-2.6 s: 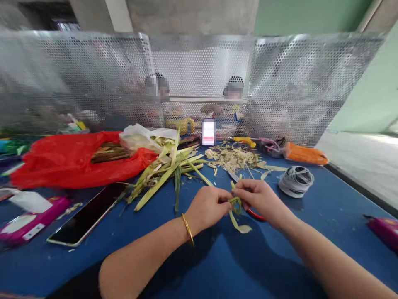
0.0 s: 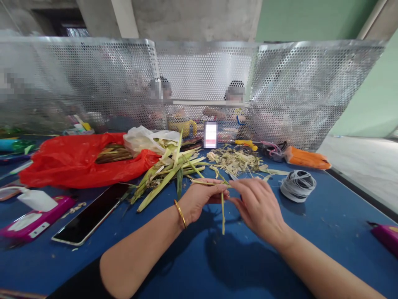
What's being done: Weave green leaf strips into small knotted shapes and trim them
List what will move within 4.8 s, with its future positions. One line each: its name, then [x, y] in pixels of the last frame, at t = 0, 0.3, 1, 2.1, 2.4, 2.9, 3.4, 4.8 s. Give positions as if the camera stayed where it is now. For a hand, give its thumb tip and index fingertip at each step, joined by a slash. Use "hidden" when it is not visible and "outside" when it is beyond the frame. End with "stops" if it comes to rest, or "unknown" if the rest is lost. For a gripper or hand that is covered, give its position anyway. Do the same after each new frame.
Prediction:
knotted green leaf strip: [223, 188] [222, 189] [229, 198] [237, 208] [238, 215] [232, 207] [228, 200] [221, 187]
left hand: [231, 187]/[228, 188] [232, 185]/[228, 193] [234, 189]/[233, 202] [246, 208]/[243, 221] [246, 217]/[247, 228] [242, 200]/[241, 215] [236, 191]/[235, 204] [230, 189]/[229, 187]
right hand: [232, 199]/[227, 188] [233, 194]/[235, 202] [236, 185]/[234, 197] [232, 193]/[243, 198] [236, 190]/[245, 197] [236, 192]/[235, 197] [241, 187]/[237, 190] [233, 191]/[235, 194]

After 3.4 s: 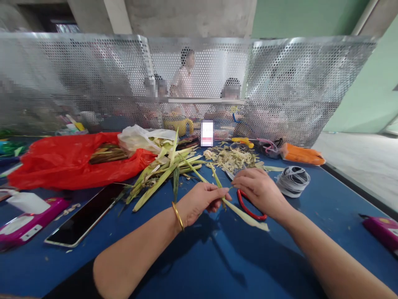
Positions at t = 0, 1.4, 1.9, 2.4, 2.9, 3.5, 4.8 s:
knotted green leaf strip: [224, 196] [216, 184] [220, 190] [221, 189] [222, 189] [228, 199] [233, 214]
left hand: [232, 187]/[231, 201] [225, 186]/[225, 184] [226, 188]/[223, 192] [227, 187]/[223, 191] [226, 183]/[224, 193] [236, 197]/[231, 207] [240, 219]/[238, 229]
right hand: [236, 183]/[233, 186] [229, 188]/[231, 190] [229, 198]/[238, 212] [226, 197]/[235, 208] [229, 182]/[229, 197] [233, 181]/[236, 189] [232, 180]/[237, 191]

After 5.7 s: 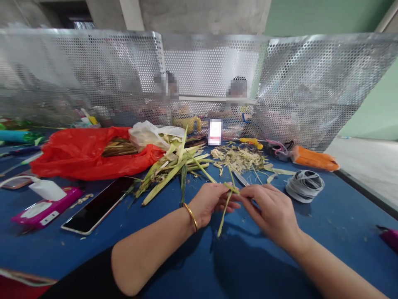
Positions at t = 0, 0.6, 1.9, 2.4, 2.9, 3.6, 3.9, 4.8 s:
knotted green leaf strip: [232, 190] [230, 186] [228, 187] [238, 196] [230, 185] [233, 187] [236, 189] [240, 205]
left hand: [233, 184]/[238, 193] [236, 184]/[237, 185] [233, 187]/[233, 184] [243, 205]/[246, 204] [237, 189]/[235, 187] [238, 192]/[237, 190] [237, 193]/[239, 193] [239, 207]/[239, 215]
right hand: [243, 198]/[242, 202] [240, 195]/[237, 194] [241, 197]/[226, 195] [244, 187]/[244, 194] [246, 187]/[245, 183] [242, 188]/[245, 193] [241, 192]/[245, 199] [239, 195]/[244, 198]

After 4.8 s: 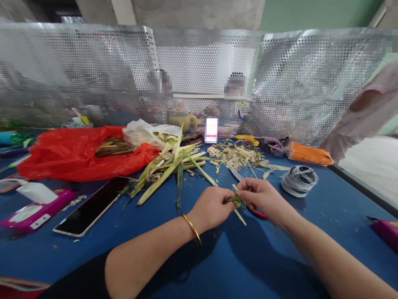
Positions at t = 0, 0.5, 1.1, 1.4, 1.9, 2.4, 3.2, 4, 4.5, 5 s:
knotted green leaf strip: [236, 202] [237, 210] [229, 192] [234, 196] [228, 184] [227, 183] [222, 184] [225, 186] [230, 196] [233, 205]
left hand: [235, 203]/[235, 212] [246, 210]/[237, 218] [240, 190]/[235, 198] [247, 200]/[235, 207] [237, 188]/[231, 192] [238, 187]/[231, 191] [232, 182]/[228, 184] [232, 183]/[226, 187] [243, 199]/[235, 204] [245, 204]/[242, 213]
right hand: [234, 192]/[240, 195] [237, 183]/[243, 188] [241, 174]/[242, 178] [238, 181]/[243, 187] [226, 208]/[220, 207] [227, 204]/[226, 207] [231, 202]/[225, 192] [231, 198]/[239, 212] [235, 182]/[241, 195] [232, 191]/[235, 197]

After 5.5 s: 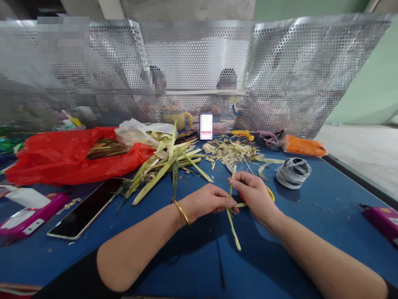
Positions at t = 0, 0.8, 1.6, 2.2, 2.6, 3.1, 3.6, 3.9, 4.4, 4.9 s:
knotted green leaf strip: [230, 204] [221, 184] [222, 182] [223, 187] [226, 192] [228, 192] [231, 202] [231, 202] [222, 186] [222, 183]
left hand: [240, 203]/[240, 213] [229, 181]/[222, 187] [232, 186]/[225, 180] [224, 182]/[228, 187] [235, 188]/[231, 197] [231, 181]/[234, 197] [240, 200]/[226, 211] [240, 198]/[235, 211] [231, 185]/[226, 192] [225, 173]/[225, 186]
right hand: [229, 179]/[234, 186] [231, 188]/[235, 196] [222, 203]/[224, 210] [228, 175]/[230, 186] [229, 176]/[236, 187] [234, 171]/[237, 182] [225, 183]/[234, 193] [232, 174]/[234, 183] [225, 197]/[235, 207] [230, 175]/[235, 189]

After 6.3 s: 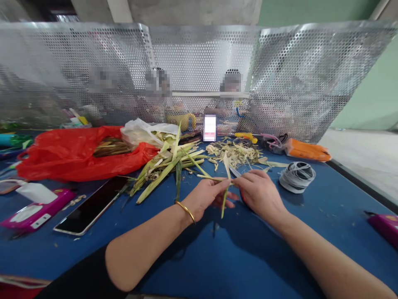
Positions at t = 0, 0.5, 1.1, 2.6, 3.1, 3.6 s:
knotted green leaf strip: [229, 182] [237, 180] [228, 179] [227, 184] [233, 202] [224, 186]
left hand: [231, 181]/[235, 183] [216, 166]/[227, 179] [227, 179]/[231, 177] [230, 179]/[237, 183] [237, 199]/[242, 209] [225, 186]/[234, 188]
right hand: [240, 182]/[234, 187] [246, 176]/[242, 182] [242, 176]/[240, 178] [246, 173]/[245, 178] [240, 179]/[239, 183] [235, 190]/[234, 194]

